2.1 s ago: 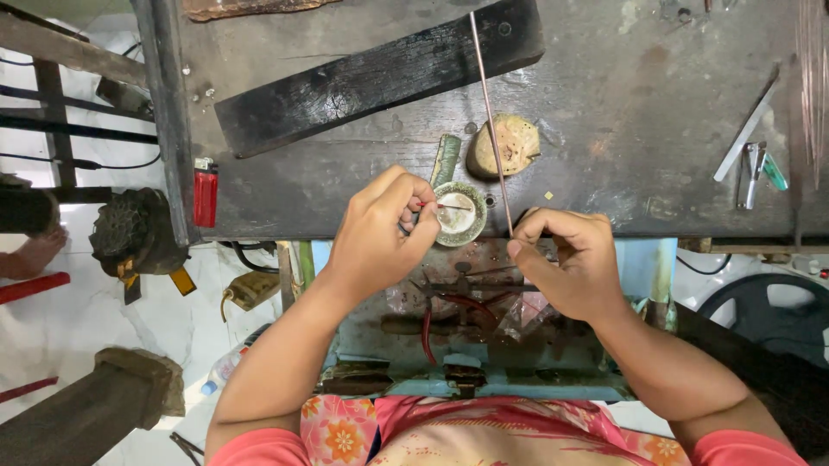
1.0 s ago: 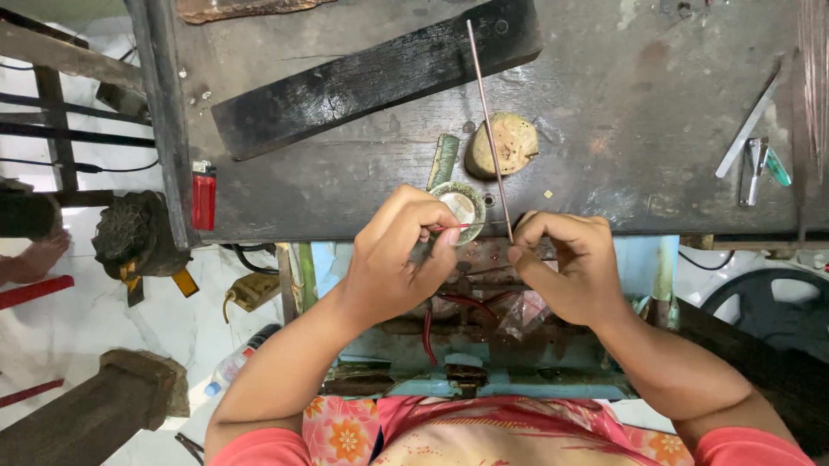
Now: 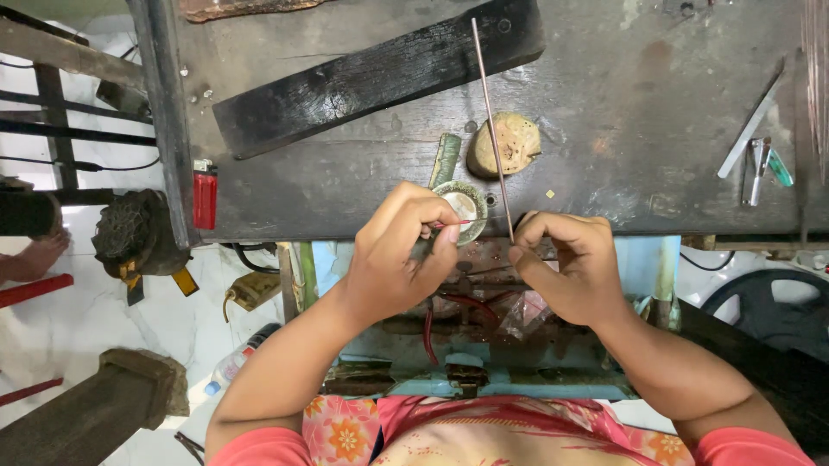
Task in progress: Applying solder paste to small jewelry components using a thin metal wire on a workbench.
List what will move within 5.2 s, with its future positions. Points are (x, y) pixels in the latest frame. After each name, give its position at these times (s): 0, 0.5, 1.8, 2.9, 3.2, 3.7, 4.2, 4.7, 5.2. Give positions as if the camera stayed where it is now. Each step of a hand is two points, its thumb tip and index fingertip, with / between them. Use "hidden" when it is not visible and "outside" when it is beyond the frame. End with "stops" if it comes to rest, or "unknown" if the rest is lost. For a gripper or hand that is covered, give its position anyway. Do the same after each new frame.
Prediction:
thin wire pick with red handle: (461, 223) (447, 216) hidden (383, 133) (389, 136) (408, 176) (400, 173) hidden hidden
small round green dish of solder paste: (457, 211) (457, 211) (457, 211) (433, 171) (437, 175) (443, 214) (432, 214) (446, 220) (446, 204)
left hand: (454, 224)/(456, 221) (441, 213)/(443, 216) (488, 244)/(430, 195) (458, 193)/(409, 151) (462, 199)/(415, 154) (466, 238)/(429, 188) (455, 239)/(420, 190) (469, 244)/(432, 197) (479, 239)/(418, 185)

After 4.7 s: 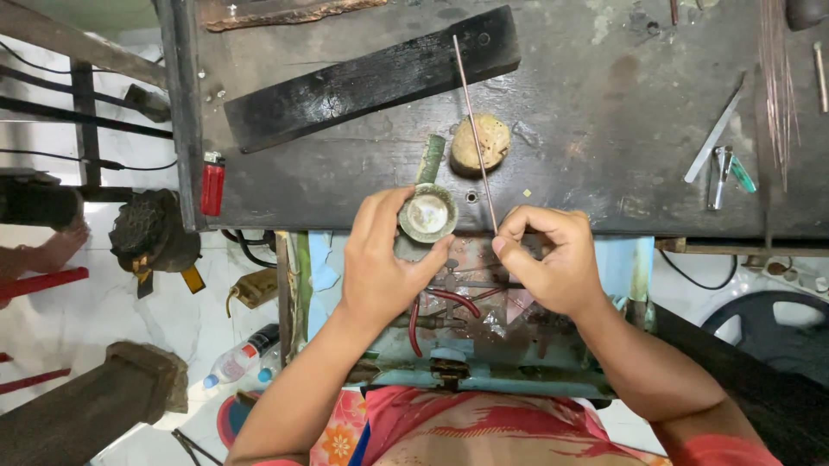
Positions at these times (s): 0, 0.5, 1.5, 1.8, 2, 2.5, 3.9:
thin wire pick with red handle: hidden hidden (407, 190) (406, 191) (407, 189) (412, 191) (448, 207)
left hand: (446, 234)/(412, 190) (455, 229)/(400, 178) (394, 193)/(397, 193) (394, 193)/(395, 195) (396, 190)/(395, 194) (400, 191)/(401, 197) (445, 202)/(444, 209)

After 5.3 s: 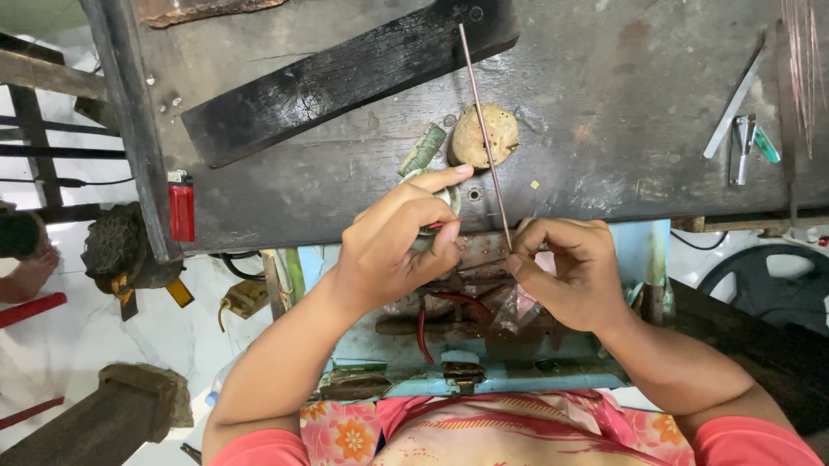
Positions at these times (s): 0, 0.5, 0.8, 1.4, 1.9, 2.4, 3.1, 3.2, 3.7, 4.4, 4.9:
thin wire pick with red handle: (456, 220) (455, 221) (454, 219) (401, 195) (400, 184) (410, 194) (449, 213) (449, 215) (451, 215) (450, 211) (423, 198)
left hand: (454, 219)/(452, 225) (454, 218)/(452, 225) (454, 218)/(452, 225) (390, 188)/(382, 197) (391, 184)/(384, 192) (400, 189)/(395, 198) (447, 210)/(443, 220) (447, 215)/(446, 221) (450, 215)/(449, 222) (447, 212)/(446, 219) (418, 197)/(415, 204)

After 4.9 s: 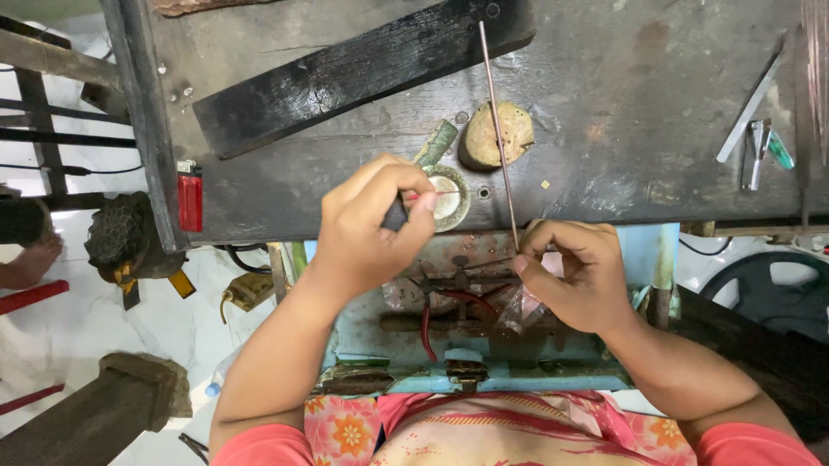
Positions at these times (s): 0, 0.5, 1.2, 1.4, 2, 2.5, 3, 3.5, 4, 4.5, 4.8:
thin wire pick with red handle: (435, 194) (414, 178) (437, 198) (453, 207) (466, 207) (465, 204) (432, 190) (413, 183) (425, 189) (417, 181) (424, 186)
left hand: (430, 193)/(427, 200) (407, 177)/(397, 185) (426, 190)/(417, 202) (453, 198)/(448, 209) (467, 203)/(462, 213) (464, 202)/(459, 210) (423, 190)/(418, 197) (406, 181)/(395, 191) (416, 190)/(407, 198) (407, 182)/(401, 190) (414, 185)/(407, 191)

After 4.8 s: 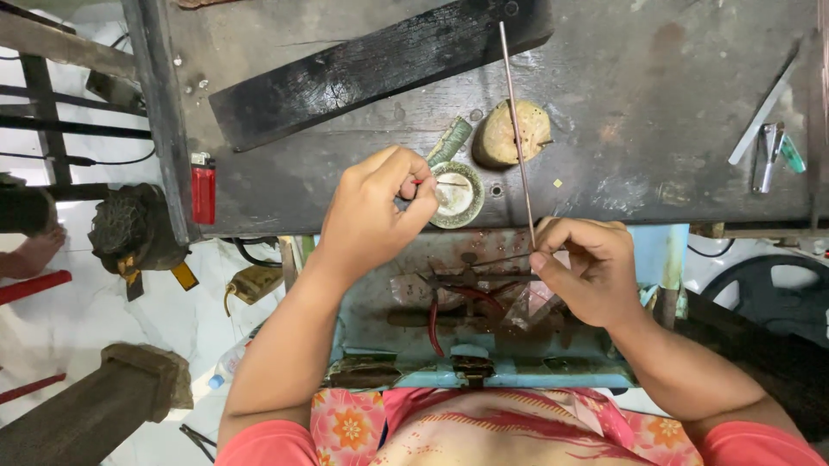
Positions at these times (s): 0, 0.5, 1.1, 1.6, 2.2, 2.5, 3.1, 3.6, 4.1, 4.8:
thin wire pick with red handle: (440, 183) (442, 188) (486, 205) (484, 197) (485, 197) (485, 199) (484, 199) (478, 197) (480, 202) (484, 203)
left hand: (431, 181)/(423, 188) (431, 185)/(425, 194) (486, 201)/(479, 207) (484, 196)/(478, 203) (484, 194)/(479, 202) (486, 196)/(480, 203) (483, 196)/(477, 203) (475, 194)/(472, 204) (482, 199)/(476, 206) (484, 202)/(478, 206)

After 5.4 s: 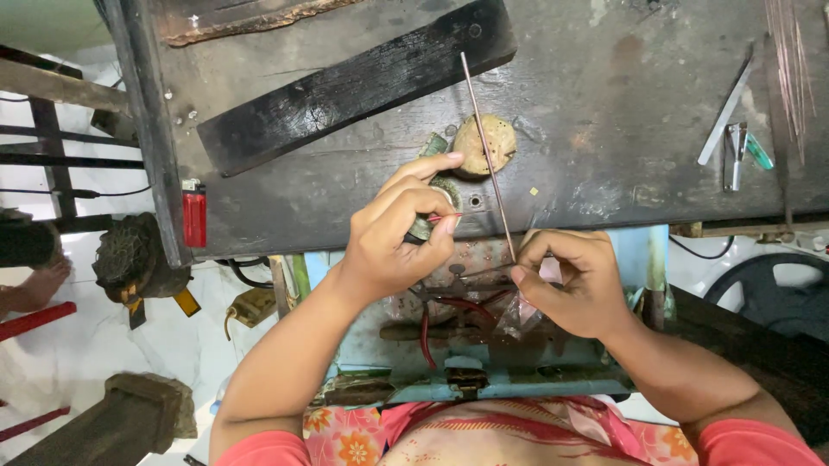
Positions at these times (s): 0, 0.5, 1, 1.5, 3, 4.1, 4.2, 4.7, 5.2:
long copper-colored rod: (488, 157) (489, 157) (488, 152) (488, 155) (486, 153) (492, 139) stops
thin wire pick with red handle: (457, 214) (448, 212) (406, 206) hidden hidden (444, 208) (444, 208) (448, 206) (454, 209)
small round green dish of solder paste: (434, 208) (434, 208) (434, 208) (434, 208) (468, 219) stops
left hand: (455, 213)/(451, 217) (450, 208)/(446, 216) (395, 212)/(397, 210) (447, 231)/(406, 192) (496, 237)/(448, 200) (436, 213)/(436, 211) (436, 214)/(436, 210) (443, 211)/(441, 209) (447, 214)/(447, 212)
right hand: (512, 266)/(531, 285) (513, 266)/(532, 288) (511, 259)/(536, 282) (513, 260)/(535, 284) (519, 254)/(536, 275) stops

